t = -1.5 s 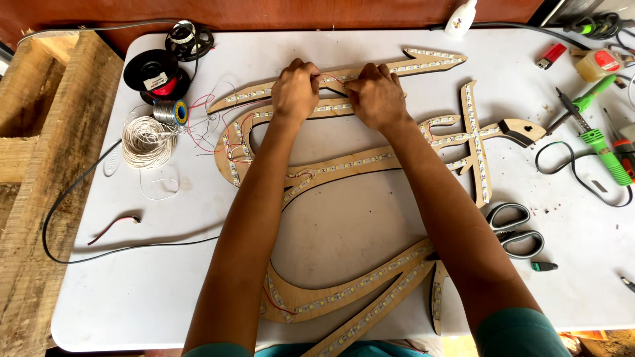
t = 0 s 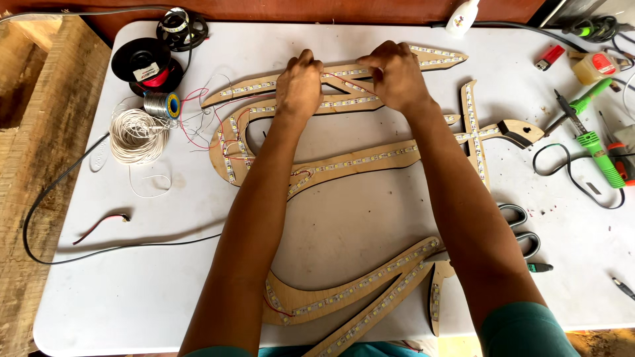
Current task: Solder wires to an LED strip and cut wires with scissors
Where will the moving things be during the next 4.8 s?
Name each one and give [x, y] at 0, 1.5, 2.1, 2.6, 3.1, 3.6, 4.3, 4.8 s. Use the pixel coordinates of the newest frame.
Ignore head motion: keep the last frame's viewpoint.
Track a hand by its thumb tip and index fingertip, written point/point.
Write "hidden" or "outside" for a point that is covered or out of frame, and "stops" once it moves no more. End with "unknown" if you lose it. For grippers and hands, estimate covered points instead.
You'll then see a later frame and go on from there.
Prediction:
thin red wire: [337, 78] [325, 72] [327, 72] [328, 73] [329, 81] [335, 81] [329, 71] [328, 70]
left hand: [311, 92]/[319, 78] [312, 74]/[319, 76] [317, 75]/[323, 76] [317, 77]/[323, 77] [322, 76]/[325, 78] [322, 81]/[327, 76] [324, 70]/[319, 75] [319, 72]/[322, 72]
right hand: [377, 69]/[356, 58] [333, 73]/[331, 64] [338, 75]/[335, 75] [338, 76]/[335, 77] [340, 84]/[335, 78] [336, 86]/[340, 76] [341, 75]/[338, 76] [341, 69]/[340, 73]

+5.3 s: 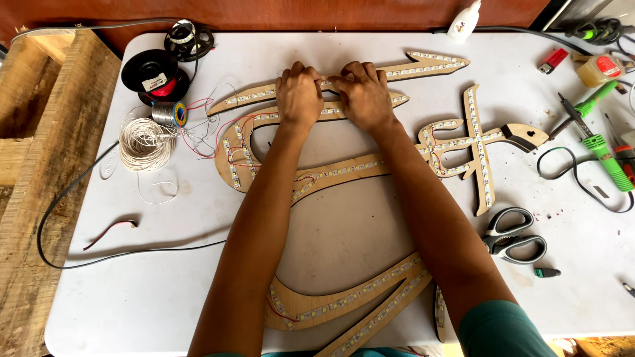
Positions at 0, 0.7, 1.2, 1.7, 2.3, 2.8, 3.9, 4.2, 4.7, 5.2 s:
green soldering iron with ribbed grip: [596, 146] [596, 146] [596, 146] [593, 145] [590, 145] [537, 86] [624, 60] [441, 75] [395, 96] [384, 101]
thin red wire: [325, 80] [326, 78] [339, 82] [343, 88] [339, 82] [338, 82] [345, 75] [339, 79] [334, 80] [334, 80]
left hand: [316, 82]/[318, 79] [316, 82]/[319, 80] [316, 81]/[320, 80] [327, 88]/[332, 88] [320, 80]/[325, 76] [319, 80]/[323, 82] [328, 81]/[328, 81] [323, 78]/[323, 78] stops
right hand: [346, 89]/[331, 78] [346, 90]/[332, 79] [372, 91]/[364, 67] [624, 131]/outside [603, 162]/[614, 160] [545, 105]/[554, 107] outside [449, 70]/[451, 66] [402, 91]/[405, 100] [386, 94]/[390, 103]

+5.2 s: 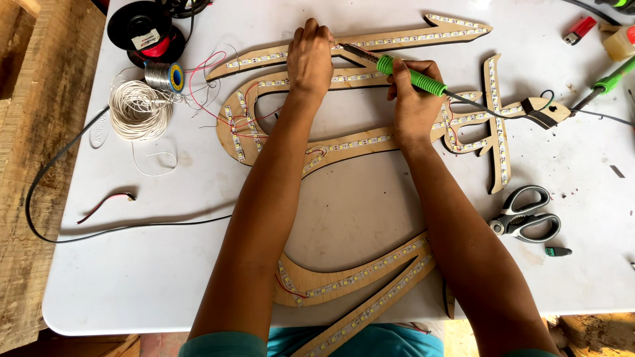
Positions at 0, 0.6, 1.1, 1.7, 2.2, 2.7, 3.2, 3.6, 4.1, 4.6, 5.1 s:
left hand: [314, 58]/[329, 41] [314, 57]/[329, 40] [314, 57]/[329, 40] [317, 55]/[329, 41] [322, 48]/[329, 41] [323, 47]/[328, 41] [322, 49]/[329, 42] stops

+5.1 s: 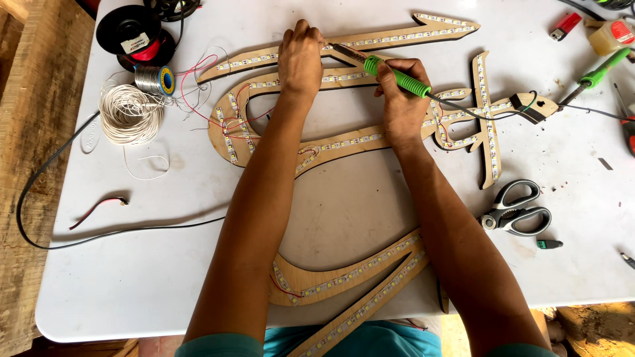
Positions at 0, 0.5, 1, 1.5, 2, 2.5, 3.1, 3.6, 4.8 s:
green soldering iron with ribbed grip: [381, 69] [422, 48] outside outside [605, 113] [623, 111] [615, 115] stops
black and gray scissors: [504, 214] [504, 214] [504, 214] [504, 214] [504, 214] [504, 214] [518, 209] [463, 124] [376, 58]
thin red wire: [330, 45] [332, 45] [309, 49] [286, 52] [286, 52] [286, 52] [286, 52] [286, 52] [324, 44]
left hand: [310, 52]/[320, 42] [314, 48]/[318, 41] [351, 21]/[354, 16] [468, 61]/[468, 60] [429, 74]/[425, 71] [463, 117]/[456, 113] [492, 227]/[484, 207] [432, 121]/[441, 103] [314, 39]/[318, 37]
right hand: [382, 65]/[386, 69] [431, 42]/[431, 48] outside outside outside/[605, 114] outside/[614, 125] [528, 174]/[520, 169] [496, 149]/[482, 121] [390, 77]/[405, 65]

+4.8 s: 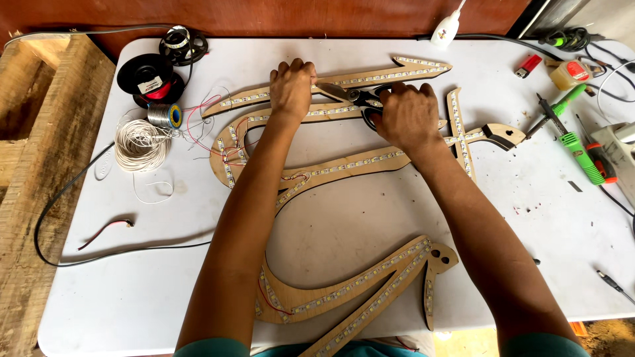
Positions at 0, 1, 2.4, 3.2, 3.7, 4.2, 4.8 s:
black and gray scissors: [359, 97] [355, 93] [408, 200] stops
thin red wire: [316, 84] [315, 85] [341, 137] [319, 140] stops
coil of white wire: [141, 145] [141, 145] [141, 145] [143, 136] [144, 154] [147, 152] [134, 173]
left hand: [307, 80]/[311, 79] [308, 79]/[314, 80] [348, 128]/[349, 122] [105, 200]/[106, 193] [156, 169]/[147, 137] [133, 159]/[126, 141] [341, 130]/[336, 107]
right hand: [373, 113]/[386, 102] [371, 105]/[388, 102] [404, 161]/[397, 154] [157, 182]/[160, 176] [189, 96]/[209, 100] outside [372, 107]/[377, 109]

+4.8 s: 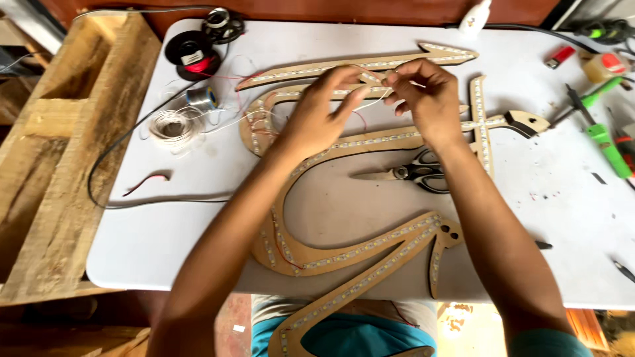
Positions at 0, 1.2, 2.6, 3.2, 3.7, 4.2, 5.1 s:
coil of white wire: [174, 127] [188, 123] [200, 119] [192, 120] [196, 120] [198, 120] [181, 125]
left hand: [359, 93]/[356, 74] [418, 122]/[422, 120] [425, 107]/[428, 109] [405, 90]/[400, 94] [421, 104]/[418, 107] [421, 108]/[421, 108] [397, 87]/[398, 87]
right hand: [390, 77]/[395, 78] [424, 121]/[437, 114] [434, 110]/[452, 108] [417, 119]/[425, 111] [433, 104]/[431, 108] [436, 105]/[433, 113] [616, 155]/[630, 151]

